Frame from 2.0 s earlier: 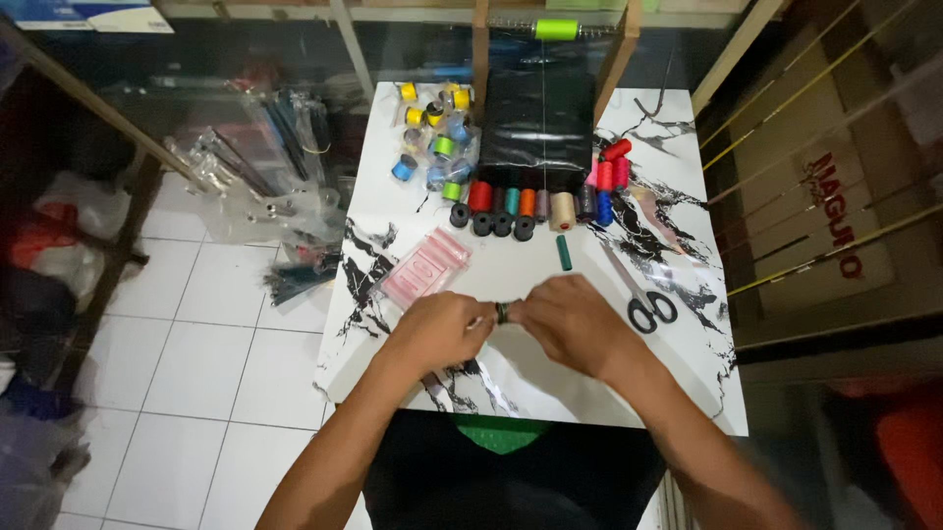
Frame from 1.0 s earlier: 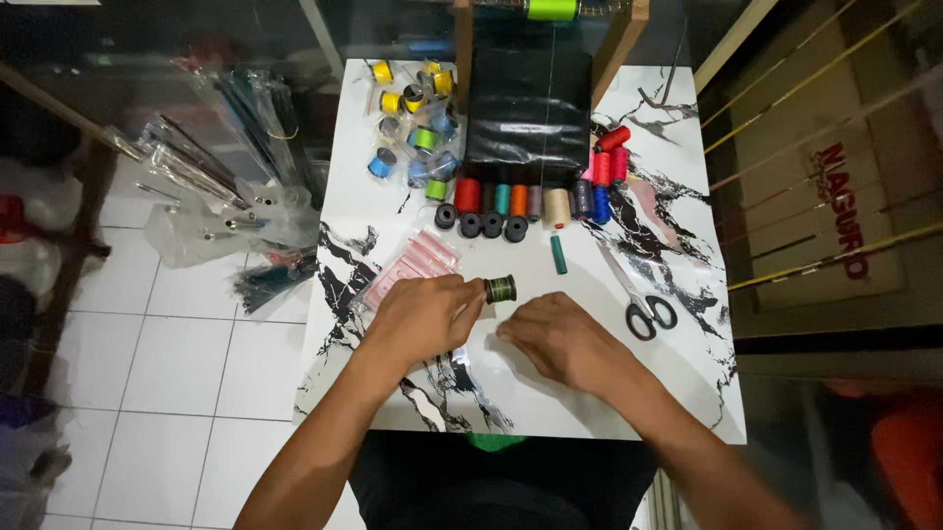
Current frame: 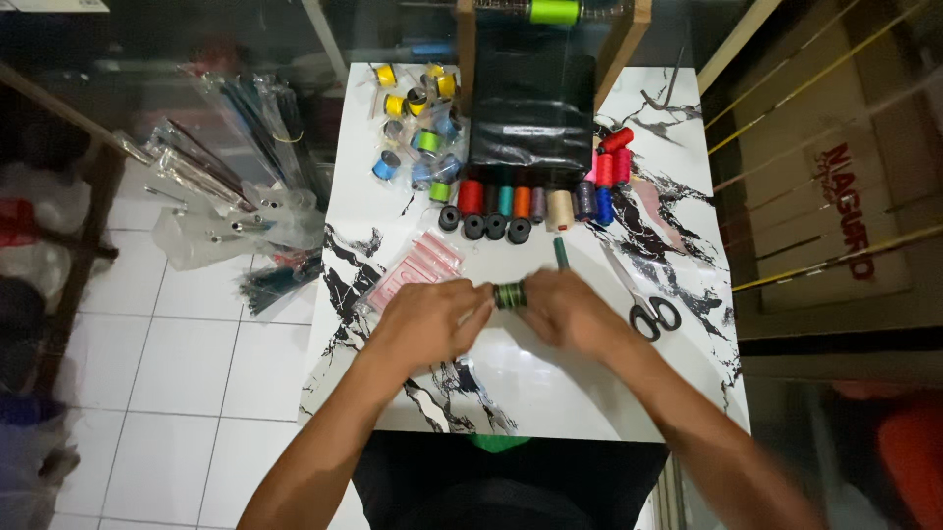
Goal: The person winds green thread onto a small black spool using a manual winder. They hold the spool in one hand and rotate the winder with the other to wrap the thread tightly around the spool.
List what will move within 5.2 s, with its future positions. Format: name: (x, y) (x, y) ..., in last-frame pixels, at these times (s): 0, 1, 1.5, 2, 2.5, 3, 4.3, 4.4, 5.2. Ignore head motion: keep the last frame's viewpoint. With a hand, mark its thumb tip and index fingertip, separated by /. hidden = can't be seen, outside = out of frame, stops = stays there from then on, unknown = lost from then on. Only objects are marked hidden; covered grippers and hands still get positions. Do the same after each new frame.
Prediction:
small black spool with green thread: (510, 296) (504, 303) (511, 310) (508, 309) (504, 322) (488, 294) (505, 326) (486, 298) (484, 339)
left hand: (489, 307)/(486, 315) (484, 314)/(477, 321) (492, 316)/(490, 324) (488, 314)/(474, 330) (484, 326)/(478, 337) (465, 304)/(479, 296) (474, 338)/(491, 344) (469, 315)/(475, 340) (472, 355)/(476, 374)
right hand: (518, 298)/(505, 300) (521, 292)/(509, 293) (529, 285)/(518, 285) (530, 272)/(521, 271) (520, 315)/(514, 313) (502, 339)/(509, 349) (513, 298)/(498, 295) (510, 324)/(503, 324) (493, 348)/(498, 358)

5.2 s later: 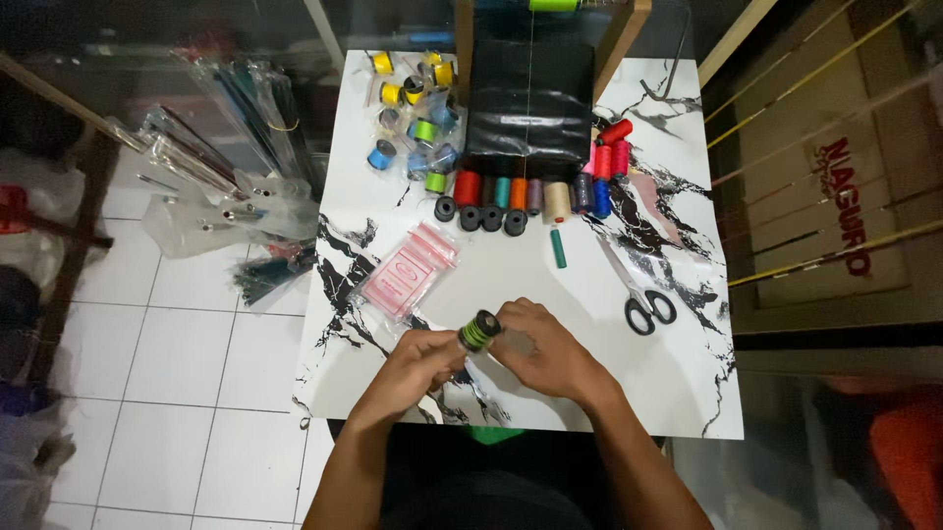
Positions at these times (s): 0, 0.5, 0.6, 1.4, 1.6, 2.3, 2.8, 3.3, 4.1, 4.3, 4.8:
small black spool with green thread: (479, 330) (465, 302) (471, 307) (488, 325) (470, 301) (486, 323) (471, 305) (471, 295) (504, 332) (499, 331) (503, 319)
left hand: (466, 346)/(470, 364) (453, 323)/(466, 343) (457, 326)/(464, 345) (464, 338)/(483, 347) (454, 325)/(465, 338) (461, 337)/(484, 332) (456, 323)/(475, 316) (459, 320)/(476, 326) (481, 347)/(490, 361) (484, 340)/(480, 367) (480, 334)/(496, 338)
right hand: (487, 338)/(492, 349) (504, 328)/(500, 338) (503, 330)/(503, 341) (502, 314)/(496, 317) (490, 339)/(483, 341) (498, 348)/(507, 362) (500, 345)/(499, 350) (509, 323)/(495, 323) (505, 306)/(516, 321) (505, 294)/(507, 302) (505, 291)/(509, 300)

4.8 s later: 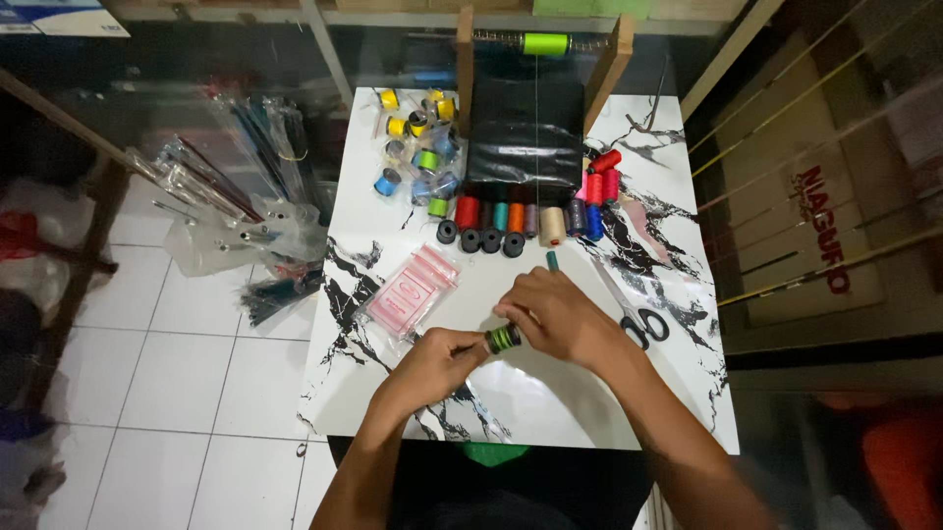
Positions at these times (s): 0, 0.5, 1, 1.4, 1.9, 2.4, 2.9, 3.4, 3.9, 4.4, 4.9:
small black spool with green thread: (502, 339) (491, 326) (498, 329) (500, 340) (483, 318) (497, 348) (477, 327) (475, 325) (484, 345) (477, 326) (492, 341)
left hand: (480, 353)/(495, 357) (472, 339)/(488, 338) (482, 343)/(475, 373) (477, 350)/(485, 366) (465, 331)/(477, 349) (475, 359)/(486, 376) (459, 347)/(478, 354) (457, 339)/(463, 360) (468, 353)/(466, 378) (462, 342)/(473, 356) (477, 356)/(485, 380)
right hand: (504, 311)/(508, 319) (500, 358)/(513, 369) (518, 328)/(522, 340) (511, 331)/(516, 340) (497, 343)/(500, 351) (504, 317)/(505, 321) (501, 346)/(505, 359) (497, 326)/(500, 339) (495, 355)/(511, 369) (493, 349)/(498, 361) (508, 322)/(504, 328)

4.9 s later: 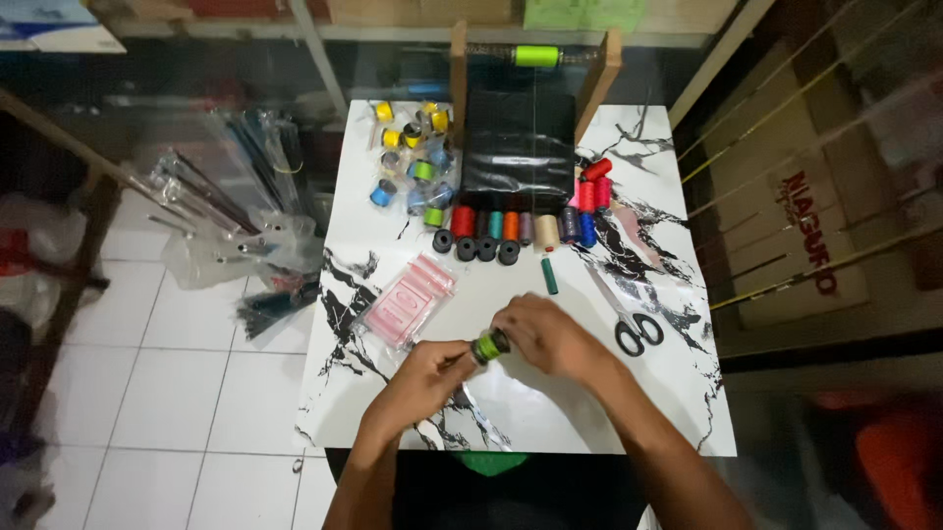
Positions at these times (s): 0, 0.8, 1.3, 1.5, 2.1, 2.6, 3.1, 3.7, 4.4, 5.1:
small black spool with green thread: (489, 346) (470, 322) (467, 322) (487, 361) (496, 369) (484, 361) (482, 345) (494, 331) (541, 346) (575, 369)
left hand: (475, 361)/(483, 385) (457, 343)/(471, 357) (455, 340)/(463, 360) (463, 370)/(479, 386) (473, 377)/(487, 390) (462, 373)/(478, 382) (463, 357)/(476, 368) (474, 346)/(482, 353) (521, 357)/(534, 352) (558, 375)/(570, 371)
right hand: (505, 327)/(501, 333) (493, 369)/(498, 379) (490, 369)/(490, 377) (492, 353)/(496, 361) (504, 332)/(501, 340) (497, 340)/(494, 345) (495, 356)/(499, 363) (511, 355)/(512, 360) (569, 368)/(564, 371) (601, 348)/(592, 346)

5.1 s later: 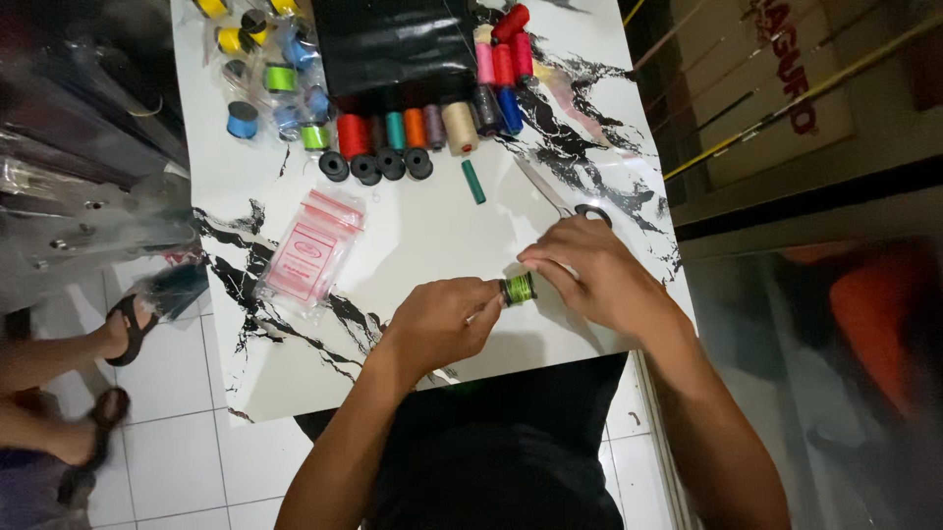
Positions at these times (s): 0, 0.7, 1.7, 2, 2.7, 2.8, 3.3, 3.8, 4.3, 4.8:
small black spool with green thread: (516, 289) (495, 262) (523, 293) (505, 261) (527, 288) (532, 293) (522, 264) (547, 305) (544, 269) (549, 263)
left hand: (496, 301)/(512, 290) (478, 272)/(481, 301) (501, 302)/(512, 305) (488, 275)/(494, 282) (508, 293)/(517, 305) (508, 298)/(518, 309) (505, 270)/(497, 310) (519, 307)/(531, 323) (521, 276)/(529, 298) (530, 270)/(528, 303)
right hand: (534, 265)/(523, 264) (509, 288)/(503, 292) (534, 265)/(523, 266) (533, 290)/(530, 287) (536, 265)/(530, 267) (537, 263)/(529, 269) (550, 283)/(547, 286) (549, 268)/(541, 262) (564, 267)/(552, 267) (578, 280)/(571, 280)

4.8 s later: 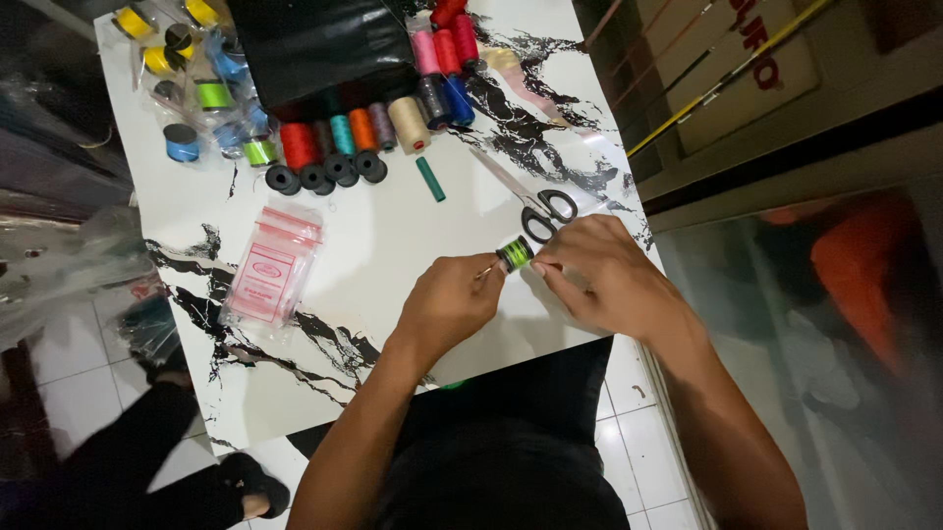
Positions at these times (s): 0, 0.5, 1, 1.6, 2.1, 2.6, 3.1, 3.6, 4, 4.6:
small black spool with green thread: (514, 255) (526, 279) (504, 239) (531, 280) (520, 249) (524, 267) (524, 264) (508, 250) (531, 289) (492, 258)
left hand: (495, 264)/(497, 299) (497, 290)/(517, 284) (481, 251)/(486, 287) (504, 290)/(522, 285) (499, 264)/(516, 273) (504, 279)/(509, 294) (500, 276)/(517, 289) (487, 265)/(498, 281) (499, 296)/(520, 297) (474, 272)/(485, 281)
right hand: (544, 270)/(537, 270) (533, 251)/(530, 258) (533, 272)/(527, 266) (544, 255)/(536, 252) (535, 272)/(535, 273) (545, 271)/(554, 280) (541, 254)/(532, 265) (537, 276)/(537, 278) (533, 258)/(525, 255) (523, 290)/(529, 295)

